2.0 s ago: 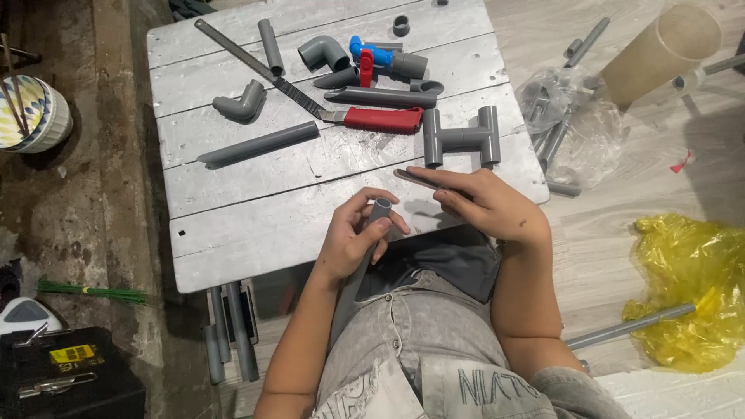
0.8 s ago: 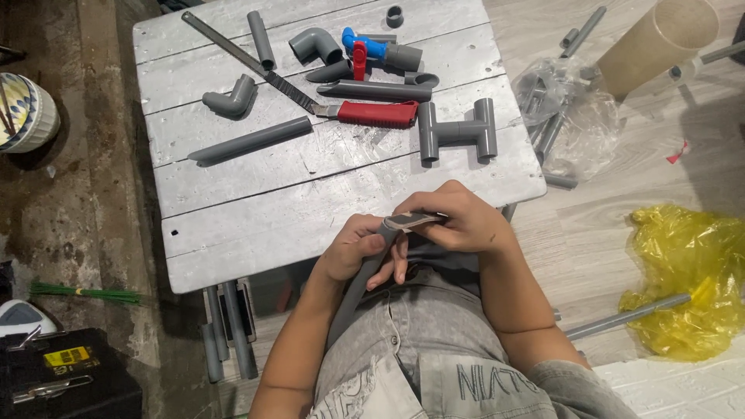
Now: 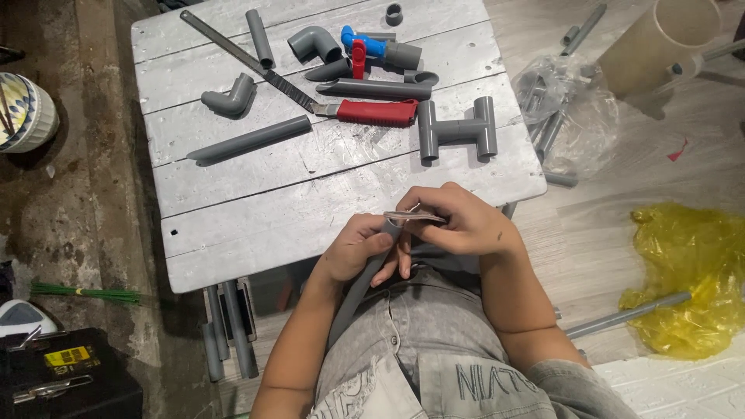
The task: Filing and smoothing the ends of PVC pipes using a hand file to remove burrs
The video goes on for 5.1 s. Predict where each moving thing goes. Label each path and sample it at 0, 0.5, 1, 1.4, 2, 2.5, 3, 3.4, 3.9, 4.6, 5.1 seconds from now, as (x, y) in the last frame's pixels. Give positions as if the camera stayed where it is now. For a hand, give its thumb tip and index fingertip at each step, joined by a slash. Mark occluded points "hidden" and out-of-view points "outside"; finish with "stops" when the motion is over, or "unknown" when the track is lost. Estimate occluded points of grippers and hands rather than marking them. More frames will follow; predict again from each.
long gray PVC pipe: (357, 290) (358, 291) (364, 298) (364, 299) (359, 286) (354, 289) (351, 274) (336, 272) (333, 274) (350, 223) (357, 224)
flat gray hand file: (424, 216) (427, 216) (430, 213) (452, 208) (439, 237) (435, 234) (423, 206) (378, 205) (372, 207) (401, 192) (386, 204)
left hand: (390, 238)/(412, 241) (394, 242)/(416, 238) (408, 251)/(420, 265) (418, 247)/(430, 266) (395, 236)/(404, 270) (394, 235)/(404, 265) (379, 223)/(394, 244) (363, 206)/(371, 228) (356, 210)/(366, 240) (363, 211)/(371, 230) (380, 219)/(374, 246)
right hand: (412, 223)/(399, 224) (416, 224)/(403, 228) (423, 226)/(410, 223) (445, 218)/(436, 210) (425, 241)/(406, 237) (426, 241)/(411, 232) (426, 214)/(395, 177) (394, 209)/(354, 188) (389, 216)/(351, 195) (418, 201)/(380, 180) (403, 213)/(364, 194)

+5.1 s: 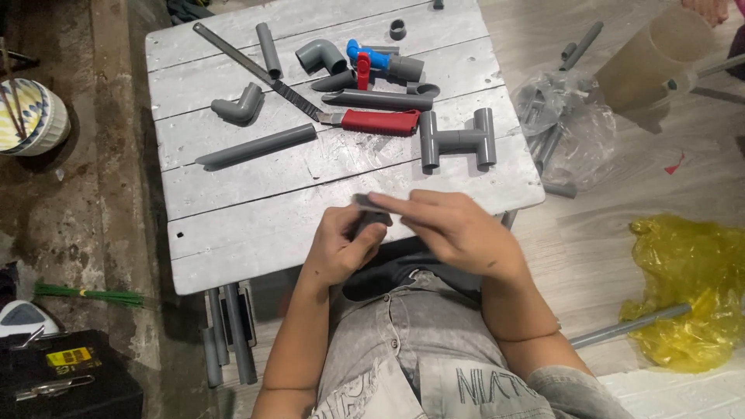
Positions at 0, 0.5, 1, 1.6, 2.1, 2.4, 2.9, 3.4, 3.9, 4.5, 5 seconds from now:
long gray PVC pipe: (362, 228) (350, 223) (346, 217) (368, 237) (372, 237) (374, 233) (365, 230) (349, 215) (337, 207) (351, 222) (352, 217)
flat gray hand file: (390, 208) (383, 209) (414, 196) (408, 222) (410, 222) (419, 215) (375, 210) (396, 187) (397, 214) (377, 210) (355, 196)
left hand: (384, 223)/(378, 249) (374, 217)/(373, 238) (357, 214)/(366, 226) (389, 234)/(398, 237) (394, 235)/(400, 239) (396, 237)/(399, 237) (392, 219)/(378, 237) (373, 215)/(372, 217) (360, 208)/(361, 208) (378, 217)/(369, 229) (374, 213)/(367, 231)
right hand: (407, 217)/(369, 198) (399, 216)/(362, 199) (432, 202)/(397, 187) (401, 228)/(389, 225) (404, 231)/(393, 221) (404, 223)/(393, 208) (402, 221)/(355, 196) (424, 204)/(384, 172) (426, 225)/(383, 209) (403, 224)/(362, 197) (383, 215)/(344, 182)

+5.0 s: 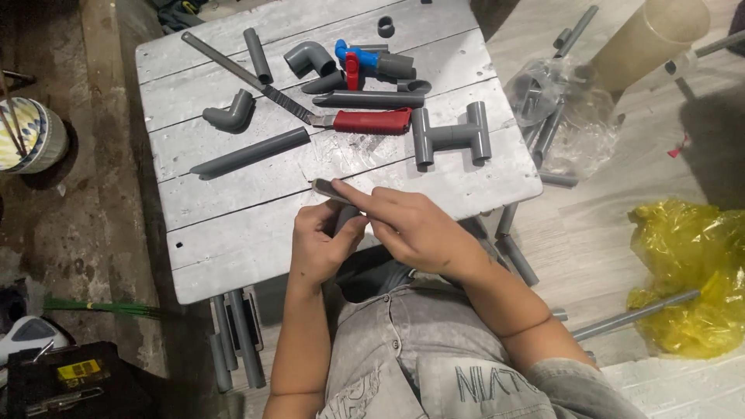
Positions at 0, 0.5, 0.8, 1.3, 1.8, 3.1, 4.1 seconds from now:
long gray PVC pipe: (346, 219) (326, 252) (321, 254) (307, 260) (318, 260) (337, 229) (350, 255)
flat gray hand file: (346, 198) (377, 181) (357, 196) (340, 206) (354, 201) (393, 190) (407, 230)
left hand: (368, 214)/(362, 232) (350, 204)/(353, 213) (343, 200)/(345, 208) (336, 210)/(333, 226) (343, 211)/(337, 231) (358, 227)/(359, 227) (377, 252)/(375, 231)
right hand: (375, 216)/(333, 184) (401, 198)/(366, 169) (387, 213)/(347, 184) (371, 223)/(330, 196) (387, 218)/(346, 194) (393, 207)/(375, 174) (381, 242)/(377, 241)

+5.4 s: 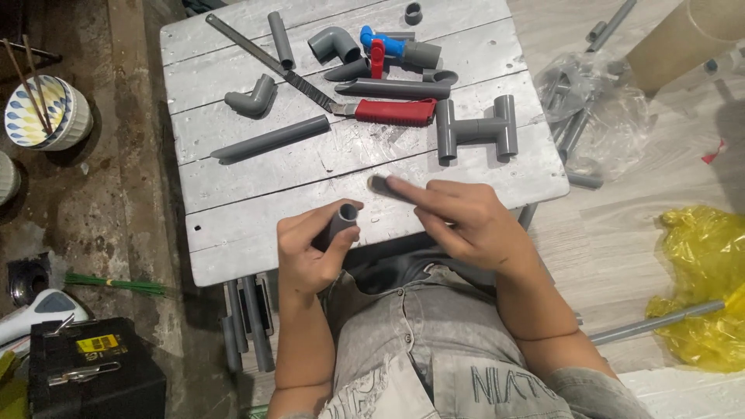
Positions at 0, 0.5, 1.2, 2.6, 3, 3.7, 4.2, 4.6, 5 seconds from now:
long gray PVC pipe: (334, 229) (345, 229) (361, 224) (341, 224) (357, 236) (355, 237) (357, 237) (321, 237) (318, 242)
flat gray hand file: (403, 196) (375, 210) (379, 202) (373, 215) (373, 212) (369, 219) (371, 221) (383, 179) (375, 191)
left hand: (359, 225)/(360, 207) (365, 225)/(370, 210) (386, 217)/(383, 217) (361, 213)/(370, 191) (381, 232)/(382, 230) (376, 237)/(382, 231) (374, 240)/(380, 229) (331, 238)/(348, 203) (326, 237)/(336, 201)
right hand: (422, 207)/(385, 184) (399, 223)/(362, 199) (397, 216)/(365, 189) (403, 229)/(357, 202) (404, 227)/(357, 196) (401, 236)/(352, 206) (403, 236)/(354, 210) (396, 186)/(373, 164) (372, 209)/(354, 174)

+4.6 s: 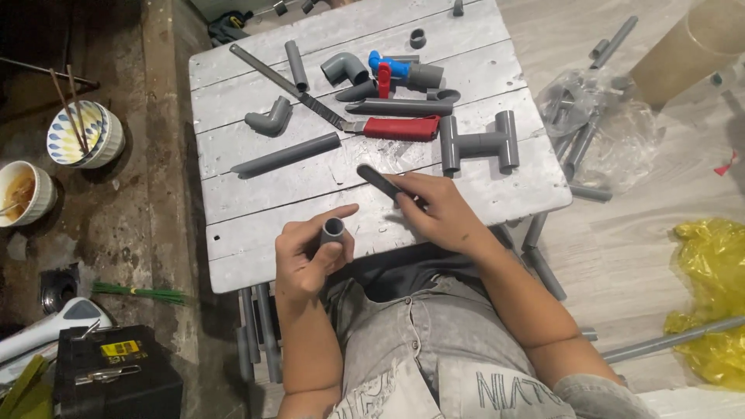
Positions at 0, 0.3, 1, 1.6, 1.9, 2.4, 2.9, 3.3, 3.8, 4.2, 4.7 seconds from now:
long gray PVC pipe: (331, 241) (328, 245) (228, 204) (522, 185) (536, 183) (386, 93) (413, 89) (411, 93) (376, 89) (392, 89) (372, 84)
flat gray hand file: (390, 189) (382, 200) (391, 206) (390, 207) (379, 217) (381, 217) (385, 216) (390, 220) stops
right hand: (402, 196)/(381, 175) (379, 217)/(362, 184) (371, 293)/(328, 259) (486, 176)/(498, 154) (486, 167)/(476, 170) (361, 152)/(382, 156) (374, 174)/(384, 176) (364, 190)/(375, 184) (362, 189)/(373, 181) (358, 185)/(368, 180) (357, 182)/(366, 174)

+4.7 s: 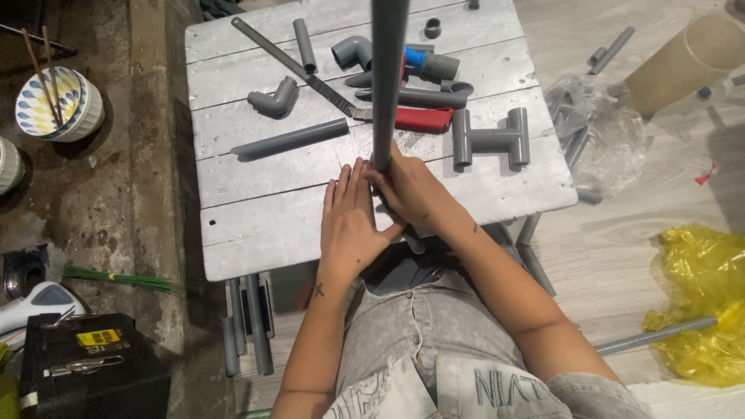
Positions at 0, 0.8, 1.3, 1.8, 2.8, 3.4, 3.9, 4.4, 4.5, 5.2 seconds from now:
long gray PVC pipe: (388, 68) (399, 58) (405, 61) (390, 60) (390, 61) (369, 64) (382, 62) (429, 65) (394, 63) (370, 62)

